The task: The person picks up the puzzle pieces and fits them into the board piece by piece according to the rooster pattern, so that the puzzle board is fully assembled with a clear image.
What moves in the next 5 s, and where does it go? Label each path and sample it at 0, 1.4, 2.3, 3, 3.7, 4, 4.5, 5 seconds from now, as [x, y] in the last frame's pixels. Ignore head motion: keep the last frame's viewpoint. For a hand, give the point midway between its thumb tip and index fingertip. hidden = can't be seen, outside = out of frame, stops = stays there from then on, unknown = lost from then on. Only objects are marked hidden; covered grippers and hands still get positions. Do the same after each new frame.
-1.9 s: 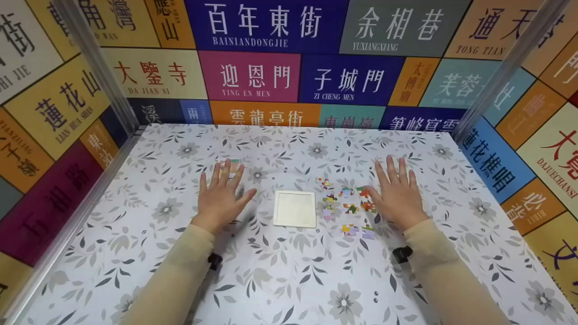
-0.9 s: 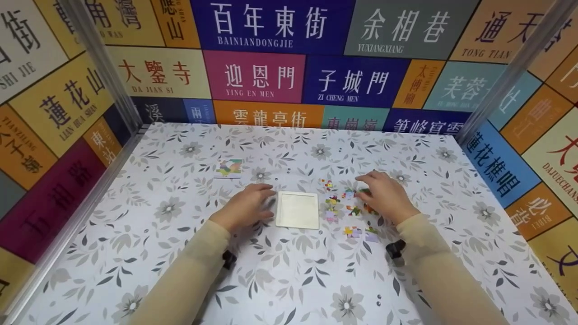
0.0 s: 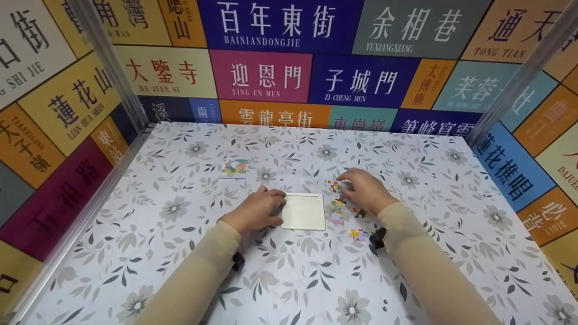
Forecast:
white, red and yellow puzzle piece: [333, 186] [337, 186] [326, 193] [307, 200] [296, 203] [292, 202] stops
right hand: [344, 182] [343, 184] [333, 190] [314, 198] [305, 201] [302, 199] [300, 197] [310, 198]

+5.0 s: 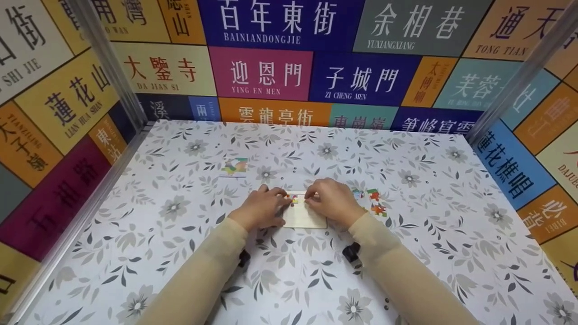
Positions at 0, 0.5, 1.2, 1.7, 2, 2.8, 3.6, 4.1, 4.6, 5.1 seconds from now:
light blue puzzle piece: [358, 194] [358, 194] [358, 194] [358, 194] [358, 194] [358, 194] [356, 196] [353, 195] [347, 197] [336, 198]
right hand: [311, 197] [330, 200] [345, 200] [356, 197] [361, 194] [364, 192] [363, 194] [363, 195] [356, 196] [347, 197]

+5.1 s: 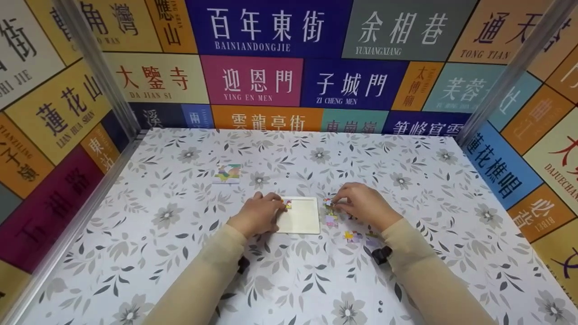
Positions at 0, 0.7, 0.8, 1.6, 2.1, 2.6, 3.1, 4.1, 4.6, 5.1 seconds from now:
light blue puzzle piece: [329, 202] [314, 203] [312, 203] [300, 205] stops
right hand: [339, 201] [326, 202] [324, 202] [311, 203] [305, 203] [303, 203] [303, 203] [315, 201] [332, 199] [346, 196]

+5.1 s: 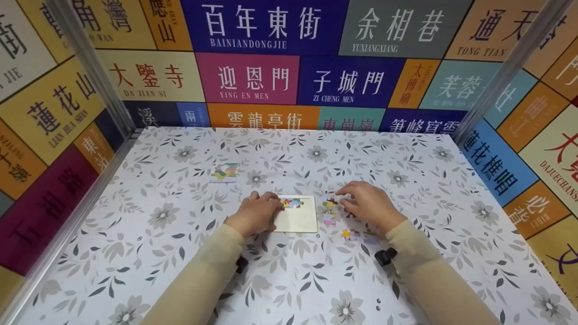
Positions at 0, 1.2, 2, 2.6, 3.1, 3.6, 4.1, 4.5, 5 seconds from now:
red and green puzzle piece: hidden [365, 194] [364, 197] [362, 197] [358, 196] [350, 198] [344, 200] [335, 202] [323, 204]
right hand: [343, 194] [369, 190] [369, 193] [369, 194] [363, 193] [356, 194] [348, 197] [342, 199] [328, 200]

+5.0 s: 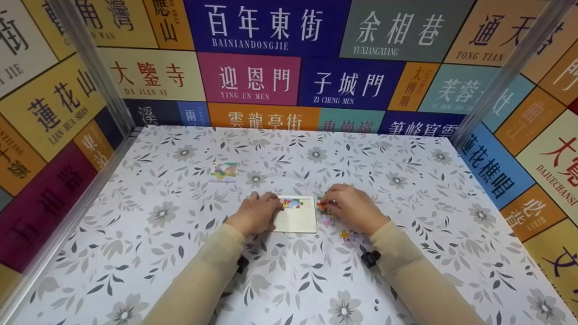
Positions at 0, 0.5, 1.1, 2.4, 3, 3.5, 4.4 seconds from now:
red and green puzzle piece: [322, 204] [312, 204] [305, 204] stops
right hand: [328, 201] [318, 201] [312, 202] [314, 201] [329, 198] [333, 200] [334, 201]

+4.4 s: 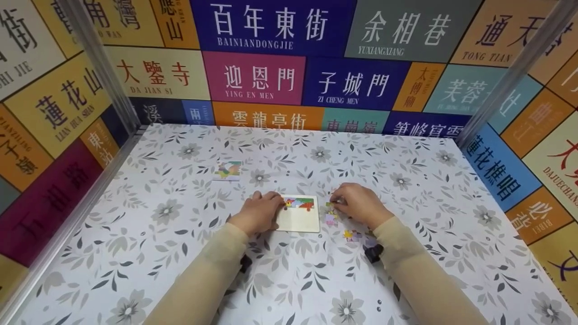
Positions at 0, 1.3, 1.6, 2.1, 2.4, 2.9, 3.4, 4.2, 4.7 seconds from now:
yellow, green and purple puzzle piece: [331, 205] [320, 205] [313, 205] [301, 210] [296, 211] [288, 209] stops
right hand: [337, 201] [326, 200] [320, 202] [310, 207] [305, 209] [296, 210] stops

